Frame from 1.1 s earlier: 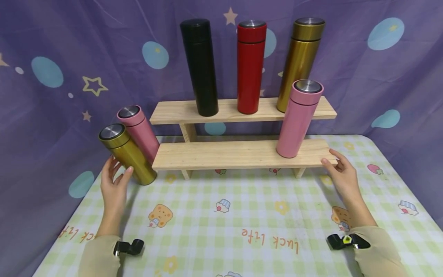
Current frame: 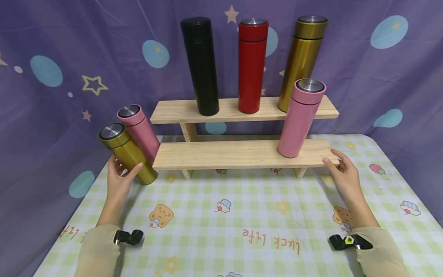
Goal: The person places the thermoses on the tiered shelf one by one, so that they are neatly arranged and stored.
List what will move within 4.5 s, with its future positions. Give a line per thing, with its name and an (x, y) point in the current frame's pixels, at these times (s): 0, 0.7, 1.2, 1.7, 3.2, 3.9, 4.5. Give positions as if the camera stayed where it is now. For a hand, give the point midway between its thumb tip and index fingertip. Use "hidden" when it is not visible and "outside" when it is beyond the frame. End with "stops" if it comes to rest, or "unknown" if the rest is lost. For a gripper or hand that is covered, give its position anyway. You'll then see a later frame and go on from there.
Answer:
gold thermos: (129, 155) (130, 154) (119, 153) (106, 150) (137, 147) (170, 143) (200, 141)
left hand: (125, 156) (126, 157) (118, 157) (109, 156) (139, 153) (168, 149) (197, 148)

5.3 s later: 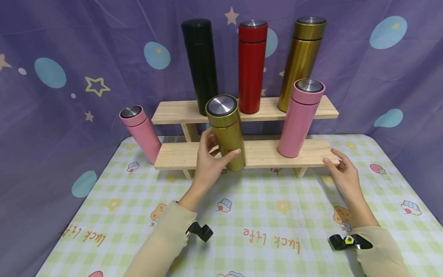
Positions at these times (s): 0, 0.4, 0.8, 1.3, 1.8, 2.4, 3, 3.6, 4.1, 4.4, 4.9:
gold thermos: (228, 134) (237, 128) (245, 125) (251, 124) stops
left hand: (223, 138) (233, 132) (239, 127) (245, 126) (248, 124) (246, 125) (230, 132) (204, 138) (186, 147) (176, 151) (159, 154)

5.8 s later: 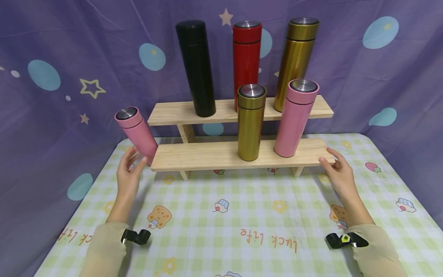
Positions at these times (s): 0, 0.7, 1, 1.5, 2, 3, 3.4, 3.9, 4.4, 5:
pink thermos: (137, 135) (137, 135) (137, 135) (137, 135) (137, 135) (137, 137) (132, 137) (116, 133) (108, 133) (113, 132)
left hand: (134, 152) (131, 144) (134, 142) (136, 137) (137, 136) (135, 138) (129, 138) (116, 137) (111, 137) (115, 136)

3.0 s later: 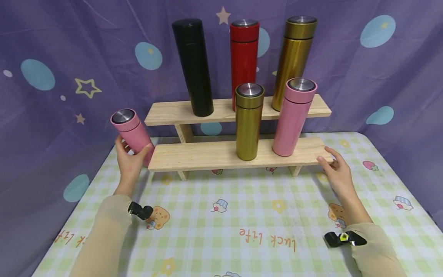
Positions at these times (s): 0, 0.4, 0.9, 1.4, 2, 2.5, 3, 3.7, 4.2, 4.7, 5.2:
pink thermos: (134, 137) (128, 138) (112, 134) (104, 134) (109, 133) (125, 132) (144, 132) (170, 128) (187, 126) (198, 125) (202, 124)
left hand: (132, 138) (126, 139) (112, 137) (107, 137) (111, 137) (126, 136) (145, 136) (168, 133) (183, 129) (194, 127) (197, 126)

